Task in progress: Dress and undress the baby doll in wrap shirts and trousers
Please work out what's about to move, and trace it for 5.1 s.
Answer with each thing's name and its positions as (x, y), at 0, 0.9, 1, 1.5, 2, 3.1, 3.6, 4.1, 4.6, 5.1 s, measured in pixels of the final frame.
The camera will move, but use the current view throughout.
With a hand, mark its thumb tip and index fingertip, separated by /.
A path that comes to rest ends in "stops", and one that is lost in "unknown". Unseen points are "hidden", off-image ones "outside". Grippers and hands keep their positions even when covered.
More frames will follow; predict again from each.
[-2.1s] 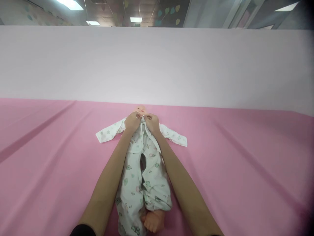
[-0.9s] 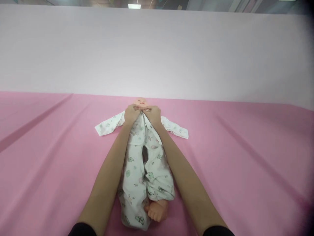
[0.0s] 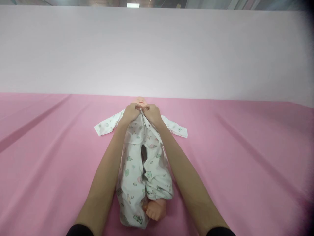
left hand: (137, 111)/(143, 107) (142, 114)/(146, 117) (142, 111)/(146, 113) (142, 112)/(142, 114) (143, 112)/(143, 108) (144, 126)/(144, 124) (144, 125)/(147, 119) (144, 123)/(141, 118) (144, 123)/(140, 116) (145, 123)/(143, 112)
right hand: (143, 109)/(141, 110) (150, 115)/(154, 116) (149, 115)/(152, 115) (148, 115)/(147, 114) (148, 114)/(145, 116) (151, 128)/(156, 128) (149, 123)/(147, 123) (147, 123)/(146, 122) (147, 124)/(145, 123) (146, 126)/(145, 126)

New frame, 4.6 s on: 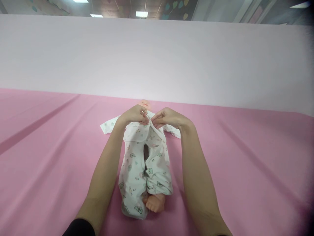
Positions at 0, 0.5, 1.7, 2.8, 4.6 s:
left hand: (149, 124)/(145, 116) (150, 124)/(148, 113) (145, 129)/(149, 127) (157, 218)/(156, 203) (130, 150)/(123, 162)
right hand: (151, 125)/(150, 124) (150, 127)/(149, 127) (153, 131)/(151, 130) (169, 191)/(165, 193) (153, 171)/(164, 147)

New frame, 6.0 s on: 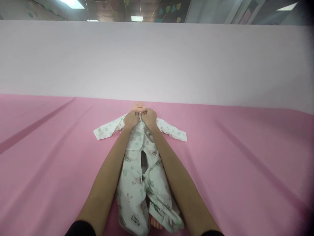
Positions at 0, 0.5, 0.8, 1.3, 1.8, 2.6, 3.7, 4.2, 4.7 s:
right hand: (143, 114)/(140, 113) (141, 114)/(139, 108) (142, 116)/(139, 109) (150, 118)/(148, 117) (145, 120)/(146, 121) (149, 132)/(148, 132) (149, 128)/(150, 128) (143, 120)/(145, 119) (172, 114)/(171, 110)

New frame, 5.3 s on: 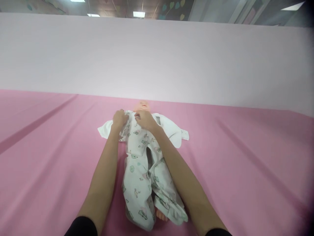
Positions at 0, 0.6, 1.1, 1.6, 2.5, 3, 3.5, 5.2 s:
white printed wrap shirt: (146, 128) (145, 129) (145, 130) (146, 131) (148, 131) (149, 132) (144, 132) (141, 133)
left hand: (126, 116)/(125, 113) (116, 122)/(114, 122) (117, 123)/(115, 122) (108, 123)/(110, 118) (108, 126)/(106, 118) (112, 124)/(113, 122) (107, 123)/(106, 117) (164, 128)/(160, 120)
right hand: (139, 116)/(135, 116) (124, 122)/(123, 122) (120, 123)/(118, 121) (126, 119)/(123, 113) (122, 120)/(117, 114) (114, 124)/(116, 114) (160, 123)/(158, 121) (170, 129)/(170, 122)

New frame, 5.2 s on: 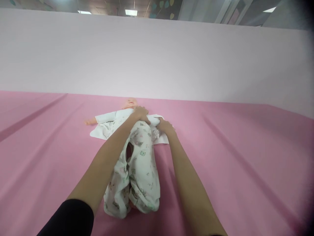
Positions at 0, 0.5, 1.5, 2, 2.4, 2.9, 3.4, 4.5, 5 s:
left hand: (150, 124)/(147, 117) (147, 120)/(145, 114) (147, 119)/(155, 116) (153, 118)/(158, 112) (126, 112)/(128, 111) (115, 126)/(115, 127) (112, 140)/(112, 139) (114, 156)/(108, 153) (114, 155)/(110, 153)
right hand: (156, 125)/(157, 118) (156, 124)/(157, 118) (162, 128)/(157, 121) (156, 126)/(157, 123) (164, 122)/(164, 119) (137, 118)/(134, 117) (141, 138)/(140, 135) (142, 146)/(143, 141) (142, 146)/(142, 141)

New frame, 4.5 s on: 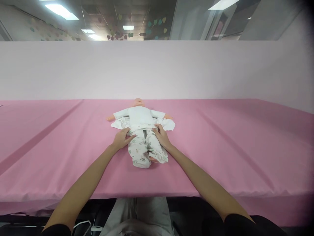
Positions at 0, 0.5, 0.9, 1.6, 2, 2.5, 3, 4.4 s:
white printed baby trousers: (146, 146) (147, 145) (146, 145) (146, 145) (147, 145) (147, 147) (151, 147) (152, 153)
left hand: (135, 135)/(130, 135) (135, 135)/(131, 135) (135, 134)/(131, 135) (135, 134)/(131, 135) (137, 135)/(133, 131) (137, 132)/(133, 129) (151, 171)/(153, 140) (150, 158)/(160, 156)
right hand: (154, 128)/(154, 126) (154, 128)/(153, 126) (154, 128)/(153, 126) (154, 128)/(153, 127) (151, 128)/(154, 125) (152, 127)/(155, 131) (154, 129)/(160, 135) (157, 156)/(156, 148)

